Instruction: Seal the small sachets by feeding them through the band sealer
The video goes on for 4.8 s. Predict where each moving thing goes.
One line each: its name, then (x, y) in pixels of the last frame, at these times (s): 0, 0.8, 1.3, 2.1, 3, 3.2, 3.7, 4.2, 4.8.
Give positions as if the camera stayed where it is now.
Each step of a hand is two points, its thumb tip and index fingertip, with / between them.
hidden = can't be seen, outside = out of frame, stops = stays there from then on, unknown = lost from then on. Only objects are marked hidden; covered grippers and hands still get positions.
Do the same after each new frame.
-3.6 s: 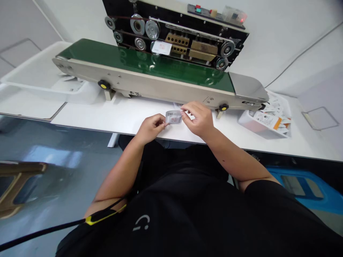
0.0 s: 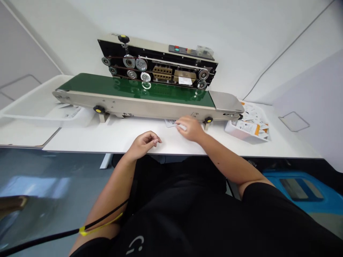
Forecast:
white printed sachet: (171, 123) (160, 138) (161, 136) (164, 140) (164, 141) (164, 137) (196, 108) (213, 97) (166, 142)
left hand: (159, 140)/(157, 142) (160, 137)/(157, 131) (161, 139)/(159, 128) (161, 140)/(158, 142) (156, 135)/(154, 138) (157, 135)/(154, 138) (157, 137)/(155, 138) (156, 137)/(155, 138) (167, 148)/(165, 141)
right hand: (175, 121)/(175, 118) (167, 142)/(161, 140) (167, 141)/(163, 132) (169, 132)/(170, 136) (167, 140)/(168, 140) (166, 141)/(168, 140) (202, 109)/(200, 107) (223, 102)/(217, 94) (176, 139)/(169, 140)

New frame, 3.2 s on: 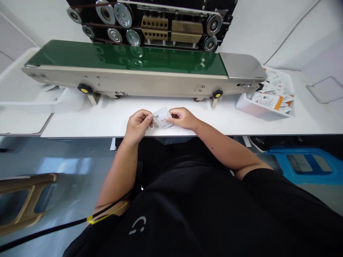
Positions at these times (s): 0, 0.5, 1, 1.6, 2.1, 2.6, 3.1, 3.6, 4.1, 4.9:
white printed sachet: (162, 118) (201, 76) (227, 56) (166, 123) (167, 118) (167, 118) (170, 118) (170, 117) (168, 116) (167, 118)
left hand: (154, 116)/(152, 119) (154, 117)/(152, 119) (154, 117)/(153, 119) (167, 129)/(165, 122) (162, 122)/(162, 121) (161, 122)/(161, 123) (167, 126)/(164, 127) (167, 127)/(163, 127) (164, 123)/(161, 126) (163, 125)/(163, 125)
right hand: (165, 121)/(168, 121) (209, 76)/(205, 75) (240, 62)/(232, 52) (176, 119)/(169, 120) stops

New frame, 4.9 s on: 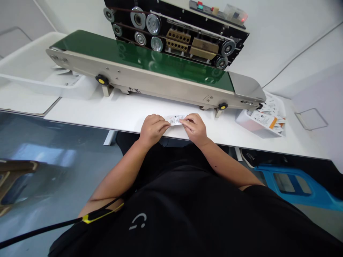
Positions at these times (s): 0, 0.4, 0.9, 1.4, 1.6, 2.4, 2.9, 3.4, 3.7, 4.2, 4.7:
white printed sachet: (175, 120) (173, 123) (172, 128) (171, 128) (171, 127) (176, 124) (173, 127) (170, 129) (173, 127) (173, 127) (173, 134)
left hand: (170, 125)/(169, 126) (167, 126)/(163, 125) (167, 134)/(164, 127) (167, 134)/(165, 130) (167, 132)/(168, 127) (165, 126)/(164, 126) (165, 127)/(165, 130) (162, 122)/(162, 122) (166, 123)/(162, 124) (165, 122)/(163, 126) (166, 123)/(165, 129)
right hand: (183, 122)/(177, 123) (183, 124)/(178, 123) (181, 125)/(177, 125) (181, 126)/(176, 126) (180, 125)/(176, 126) (185, 123)/(180, 123) (181, 120)/(174, 119) (170, 129)/(172, 128) (171, 126)/(176, 127) (174, 125)/(176, 128) (177, 125)/(177, 129)

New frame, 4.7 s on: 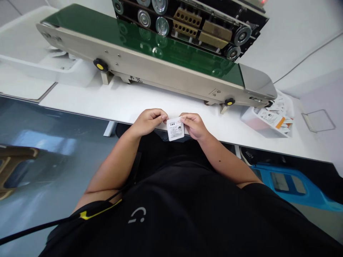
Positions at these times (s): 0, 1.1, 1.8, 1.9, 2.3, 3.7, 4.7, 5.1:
white printed sachet: (175, 128) (176, 127) (176, 128) (175, 128) (175, 124) (183, 117) (253, 49) (256, 51)
right hand: (180, 118)/(179, 123) (180, 118)/(180, 121) (179, 118)/(178, 121) (178, 118)/(177, 122) (180, 114)/(180, 119) (188, 114)/(188, 111) (251, 61)/(254, 55) (252, 57)/(260, 57)

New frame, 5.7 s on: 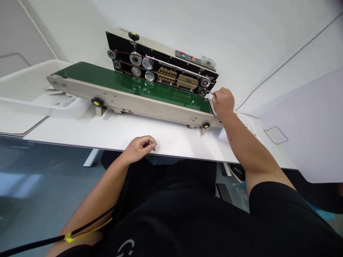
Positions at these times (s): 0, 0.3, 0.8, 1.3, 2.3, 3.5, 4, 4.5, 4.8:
white printed sachet: (210, 93) (206, 91) (199, 89) (183, 83) (183, 83) hidden hidden hidden hidden
right hand: (213, 96)/(211, 97) (207, 96)/(206, 98) (201, 94)/(197, 96) (218, 105)/(217, 98) (234, 137)/(240, 125) (233, 135)/(238, 126) (232, 135)/(235, 126) unknown

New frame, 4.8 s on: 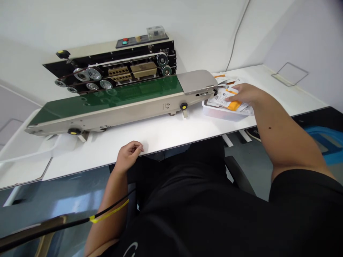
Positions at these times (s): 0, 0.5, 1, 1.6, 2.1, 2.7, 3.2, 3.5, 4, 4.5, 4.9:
bunch of white and orange sachets: (230, 100) (249, 74) (265, 47) (147, 142) (146, 140) (146, 140) (138, 143) stops
orange sachet: hidden hidden hidden (145, 137) (147, 138) (159, 126) (150, 140) (147, 148) (151, 117) (153, 91) (154, 73)
left hand: (143, 147)/(142, 149) (142, 147)/(142, 149) (143, 146)/(143, 148) (147, 149)/(141, 134) (148, 144)/(142, 133) (148, 145)/(142, 134) (143, 146)/(140, 139) (139, 149)/(141, 149) (138, 148)/(137, 142) (136, 149)/(137, 142) (137, 149)/(140, 143)
right hand: (224, 101)/(231, 89) (244, 78)/(251, 70) (260, 52)/(267, 38) (152, 143)/(147, 139) (152, 148)/(146, 141) (159, 128)/(161, 118) (153, 141)/(157, 135) (152, 148)/(151, 142) (156, 114)/(152, 107) unknown

